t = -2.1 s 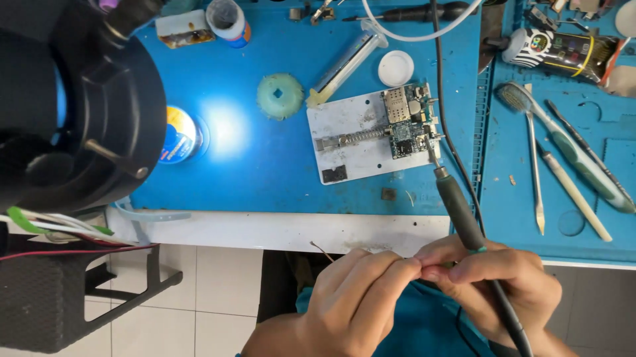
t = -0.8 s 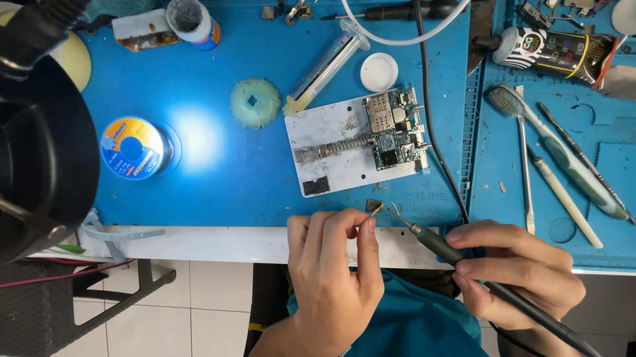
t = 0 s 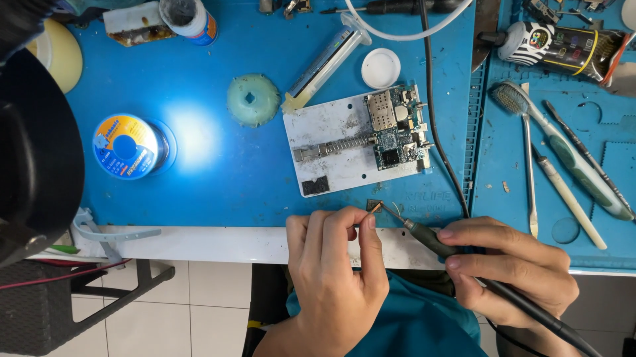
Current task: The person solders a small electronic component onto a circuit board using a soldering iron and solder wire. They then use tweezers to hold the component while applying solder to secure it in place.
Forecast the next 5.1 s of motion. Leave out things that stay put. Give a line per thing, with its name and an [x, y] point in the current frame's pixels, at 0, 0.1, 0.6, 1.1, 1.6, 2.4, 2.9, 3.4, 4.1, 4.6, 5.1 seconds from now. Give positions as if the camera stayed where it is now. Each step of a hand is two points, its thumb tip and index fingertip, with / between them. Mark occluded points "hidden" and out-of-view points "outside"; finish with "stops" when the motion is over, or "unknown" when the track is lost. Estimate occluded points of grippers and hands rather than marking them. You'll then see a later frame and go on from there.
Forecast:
left hand: [369, 219]/[365, 223] [370, 220]/[364, 223] [369, 224]/[366, 225] [372, 225]/[369, 221] [375, 228]/[367, 230] [377, 230]/[371, 227] [375, 223]/[369, 223] [376, 222]/[369, 222] [374, 229]/[367, 229] [368, 230]/[365, 230] [363, 229]/[361, 232]

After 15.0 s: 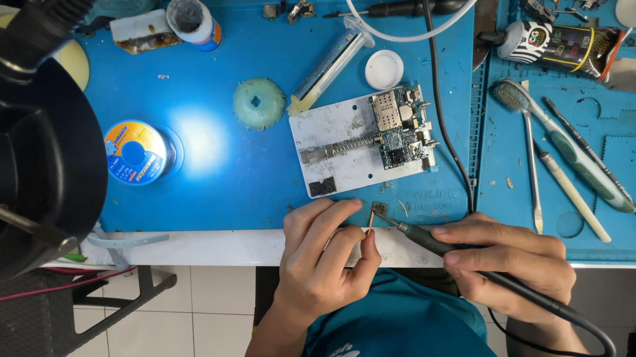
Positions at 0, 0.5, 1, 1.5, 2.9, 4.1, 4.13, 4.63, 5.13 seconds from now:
soldering iron with green grip: [480, 270] [480, 268] [481, 268] [481, 268] [479, 268] [480, 270] [480, 270] [572, 268] outside
copper solder wick strand: [371, 222] [371, 220] [371, 220] [371, 220] [370, 219] [350, 213] [348, 211] [287, 179] [286, 190]
left hand: [369, 231]/[359, 241] [372, 231]/[360, 237] [372, 230]/[362, 235] [370, 230]/[363, 232] [370, 228]/[362, 234] [357, 221]/[343, 222] [357, 220]/[342, 221] [292, 187]/[284, 191] [285, 193]/[252, 181]
right hand: [449, 270]/[448, 258] [451, 270]/[450, 257] [454, 268]/[452, 257] [454, 269]/[453, 256] [451, 268]/[448, 256] [451, 272]/[449, 258] [451, 271]/[449, 258] [529, 254]/[551, 235] outside

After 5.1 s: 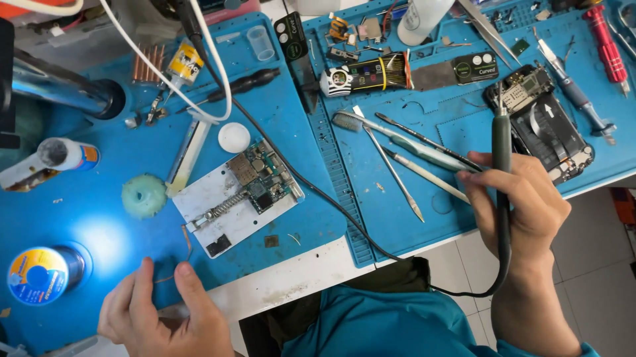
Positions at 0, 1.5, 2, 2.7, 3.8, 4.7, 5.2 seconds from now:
soldering iron with green grip: [502, 183] hidden [334, 275] [388, 215] [374, 249] stops
copper solder wick strand: [187, 260] [169, 278] stops
metal tweezers: [487, 31] hidden [264, 295] [218, 258] [230, 279] [231, 270] [233, 273]
left hand: [183, 263]/[149, 264] [162, 323]/[131, 330] [260, 311]/[237, 296] [224, 264]/[208, 250] [232, 280]/[215, 274] [234, 277]/[218, 270] [234, 278]/[220, 275]

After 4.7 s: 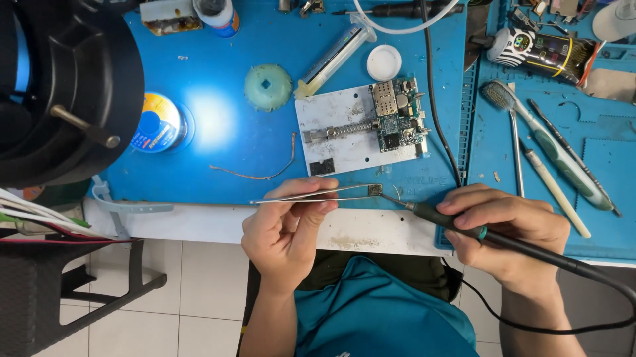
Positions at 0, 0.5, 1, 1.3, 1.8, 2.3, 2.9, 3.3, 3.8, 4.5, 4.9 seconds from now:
left hand: [328, 203]/[318, 189] [328, 204]/[317, 195] [327, 203]/[316, 190] [328, 203]/[315, 188] [329, 206]/[313, 195] [325, 207]/[306, 202] [324, 203]/[307, 197] [324, 204]/[308, 207] [324, 204]/[307, 209] [324, 205]/[308, 206] [324, 204]/[309, 200]

